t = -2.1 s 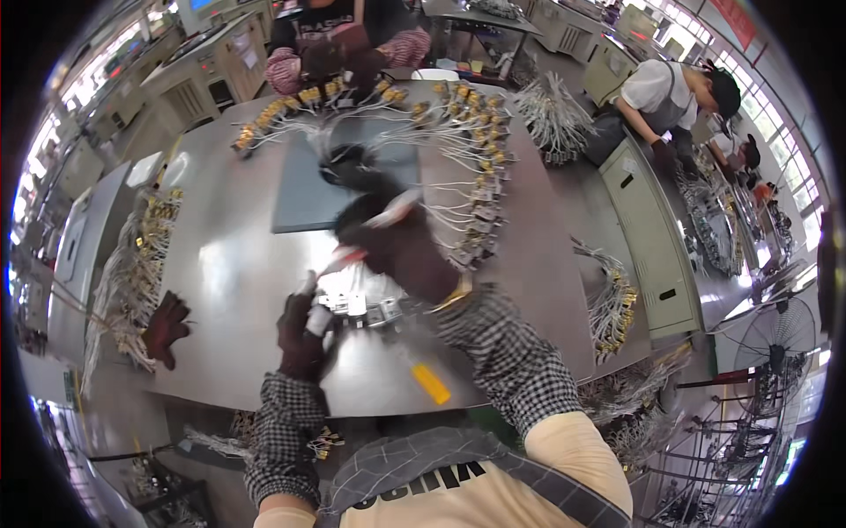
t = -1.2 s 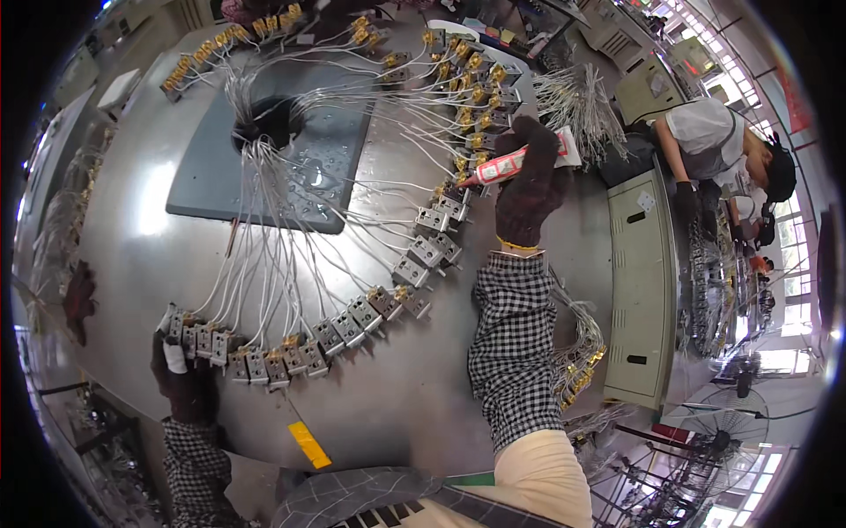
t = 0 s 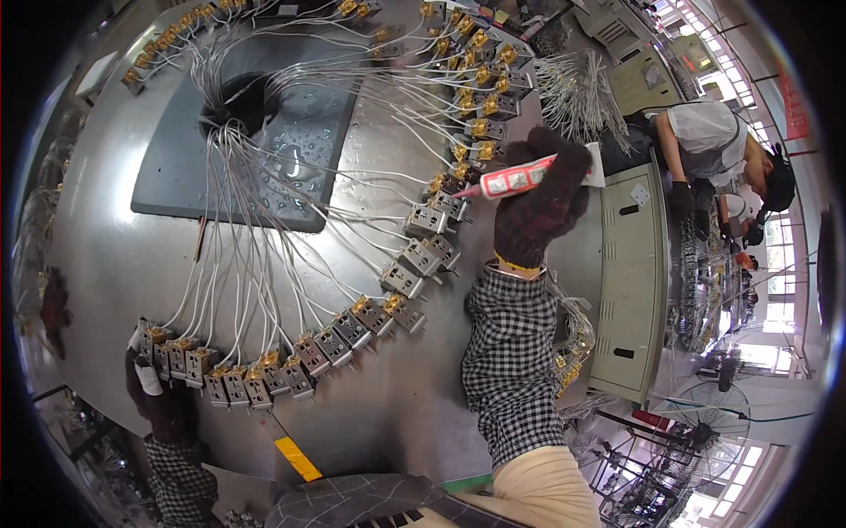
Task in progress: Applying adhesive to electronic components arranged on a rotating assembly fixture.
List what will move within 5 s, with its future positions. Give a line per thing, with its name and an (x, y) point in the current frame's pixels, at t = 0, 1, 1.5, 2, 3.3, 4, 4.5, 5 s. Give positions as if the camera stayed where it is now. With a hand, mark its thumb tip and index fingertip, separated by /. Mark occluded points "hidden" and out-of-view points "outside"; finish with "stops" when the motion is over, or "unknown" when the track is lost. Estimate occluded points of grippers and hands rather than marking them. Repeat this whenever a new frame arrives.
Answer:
red and white adhesive tube: (531, 176) (494, 186) (527, 225) (515, 226) (498, 277) (456, 288) (442, 295) (445, 293)
right hand: (573, 153)/(546, 135) (530, 154)/(497, 144) (579, 197)/(545, 179) (555, 197)/(526, 182) (551, 251)/(512, 223) (495, 258)/(463, 234) (483, 269)/(455, 235) (496, 275)/(451, 240)

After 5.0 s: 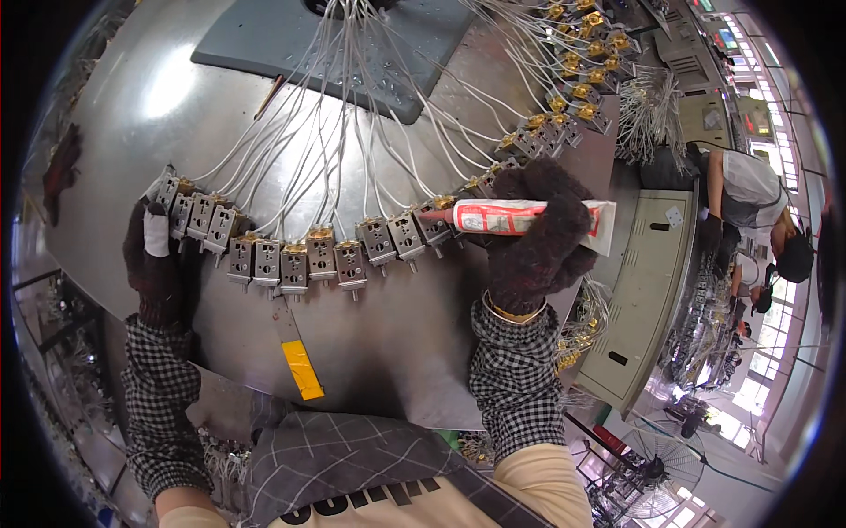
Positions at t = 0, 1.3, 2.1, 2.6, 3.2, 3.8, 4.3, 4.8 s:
red and white adhesive tube: (524, 219) (468, 240) (462, 242) (462, 241) (448, 244) (414, 237) (406, 242) (369, 232)
bundle of wired metal components: (386, 187) (386, 187) (405, 179) (408, 175) (416, 171) (420, 166) (423, 164) (419, 157)
left hand: (149, 208)/(166, 187) (159, 203)/(173, 178) (182, 210)/(191, 188) (187, 209)/(196, 187) (192, 204)/(200, 185) (199, 205)/(205, 184) stops
right hand: (575, 217)/(546, 170) (509, 219)/(487, 178) (530, 225)/(494, 182) (516, 224)/(490, 182) (520, 227)/(468, 178) (455, 222)/(439, 187) (431, 221)/(428, 180) (392, 216)/(398, 175)

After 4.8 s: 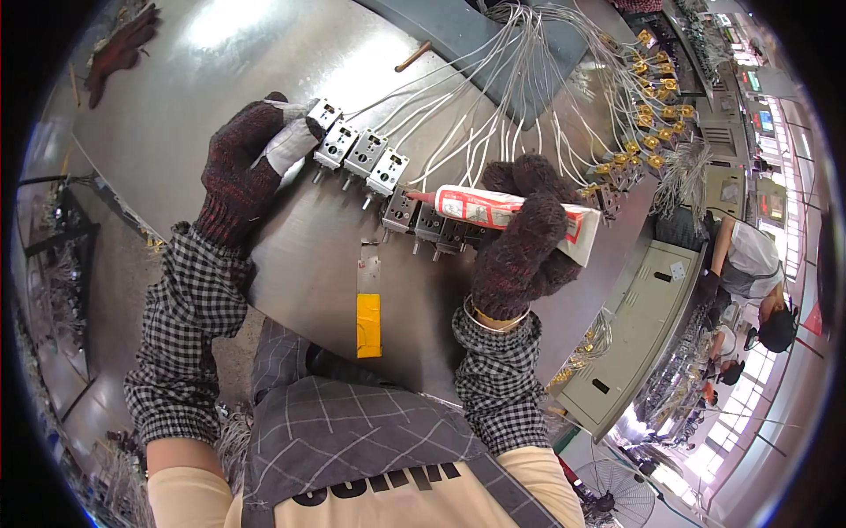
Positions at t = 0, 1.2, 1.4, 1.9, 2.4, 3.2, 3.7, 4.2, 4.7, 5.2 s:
red and white adhesive tube: (504, 211) (582, 212) (573, 214) (565, 200) (545, 191) (501, 169) (470, 190) (244, 220) (143, 147) (95, 105)
bundle of wired metal components: (489, 158) (532, 183) (528, 180) (534, 173) (534, 161) (534, 140) (546, 141) (519, 185) (514, 178) (498, 193)
left hand: (305, 135)/(310, 115) (386, 219)/(399, 140) (384, 217)/(393, 140) (401, 219)/(405, 144) (401, 219)/(410, 140) (384, 216)/(385, 153) (390, 206)/(394, 148) (234, 183)/(280, 169) (207, 1)/outside (490, 4)/outside
right hand: (547, 205)/(531, 173) (613, 229)/(583, 197) (599, 226)/(575, 195) (595, 224)/(579, 194) (580, 216)/(570, 184) (537, 198)/(546, 159) (473, 195)/(504, 159) (264, 312)/(254, 242) (529, 87)/(580, 62) (551, 54)/(566, 54)

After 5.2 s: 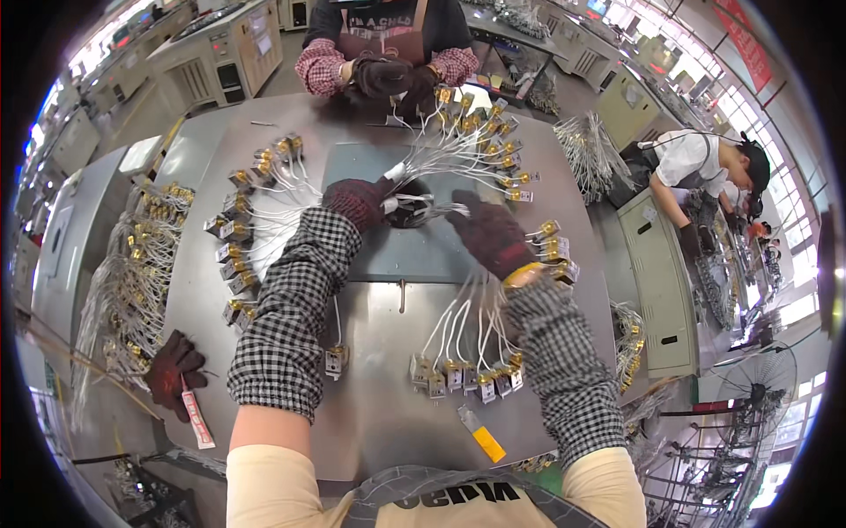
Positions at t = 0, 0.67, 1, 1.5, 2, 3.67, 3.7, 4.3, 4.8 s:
yellow-handled metal blade: (484, 437) (484, 437) (484, 437) (484, 437) (477, 424) (546, 360) (545, 360) (519, 374) (509, 387)
bundle of wired metal components: (489, 323) (604, 358) (673, 396) (643, 373) stops
bundle of wired metal components: (271, 231) (276, 270) (288, 281) (308, 318) (378, 318) (358, 307) stops
left hand: (392, 205)/(390, 186) (338, 208)/(338, 177) (309, 200)/(316, 185) (299, 211)/(298, 208) (419, 221)/(394, 194) (505, 304)/(478, 299) (502, 304)/(475, 299) (500, 303)/(473, 297) (493, 306)/(474, 295)
right hand: (452, 218)/(459, 202) (654, 295)/(667, 271) (733, 354)/(733, 339) (633, 317)/(637, 304) (453, 436)/(471, 414) (528, 368)/(534, 354) (530, 366)/(536, 351) (511, 373)/(518, 358) (498, 388)/(504, 375)

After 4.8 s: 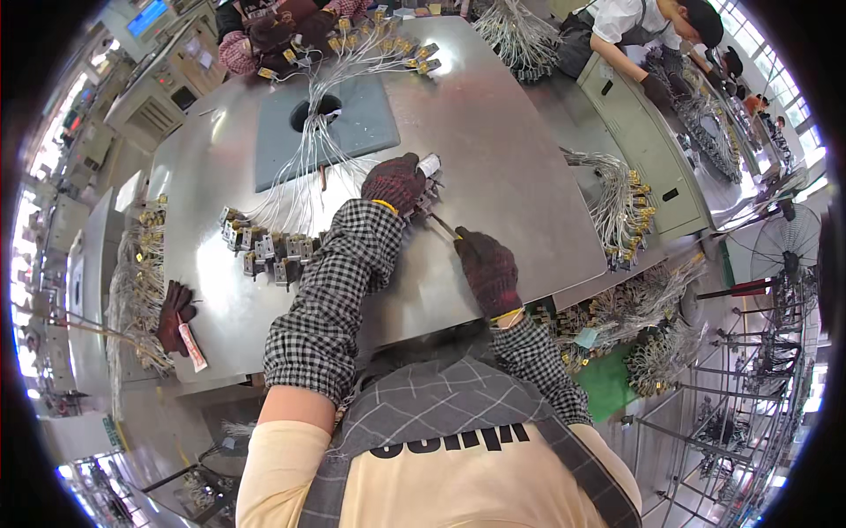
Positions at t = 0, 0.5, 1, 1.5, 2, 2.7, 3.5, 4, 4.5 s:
yellow-handled metal blade: (455, 235) (472, 234) (471, 212) (479, 208) (455, 232) (474, 229) (480, 220) (478, 197) (480, 201)
bundle of wired metal components: (311, 214) (316, 210) (323, 203) (325, 205) (325, 206) (334, 204) (337, 191) (340, 186) (342, 184)
left hand: (427, 169)/(410, 168) (429, 217)/(392, 192) (440, 174)/(420, 172) (425, 179)/(419, 167) (426, 179)/(417, 168) (409, 232)/(384, 207) (435, 198)/(410, 184) (431, 169)/(422, 176) (436, 169)/(423, 175)
right hand: (459, 249)/(459, 232) (478, 247)/(479, 229) (478, 220)/(482, 200) (480, 226)/(482, 207) (471, 244)/(468, 225) (480, 242)/(482, 225) (483, 233)/(487, 216) (483, 220)/(487, 201) (485, 215)/(486, 198)

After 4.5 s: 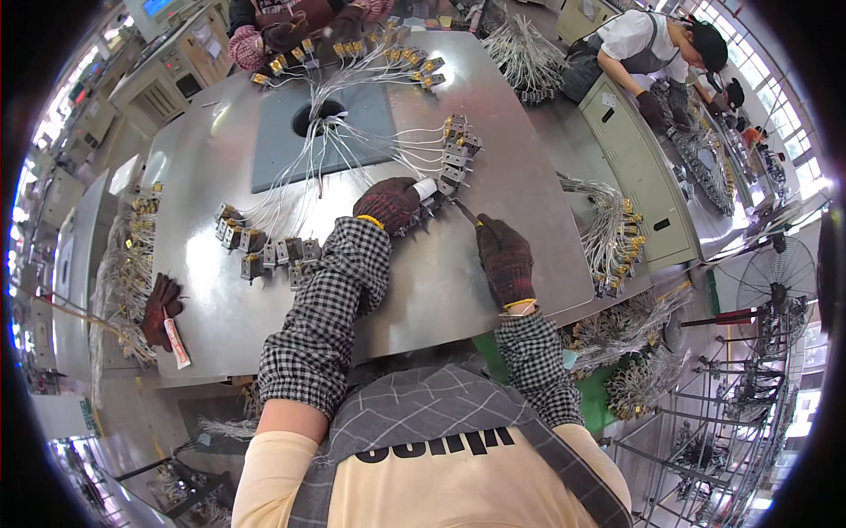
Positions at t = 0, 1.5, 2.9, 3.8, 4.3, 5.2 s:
yellow-handled metal blade: (473, 220) (433, 252) (440, 255) (363, 227) (363, 210) (469, 236)
bundle of wired metal components: (337, 193) (324, 196) (334, 194) (334, 192) (334, 186) (366, 178)
left hand: (432, 186)/(418, 190) (429, 180)/(413, 184) (342, 295)/(328, 256) (362, 294)/(337, 259) (368, 285)/(342, 251) (425, 226)/(398, 212)
right hand: (477, 235)/(479, 218) (436, 267)/(435, 250) (449, 269)/(449, 252) (361, 244)/(364, 224) (363, 235)/(377, 225) (465, 251)/(469, 229)

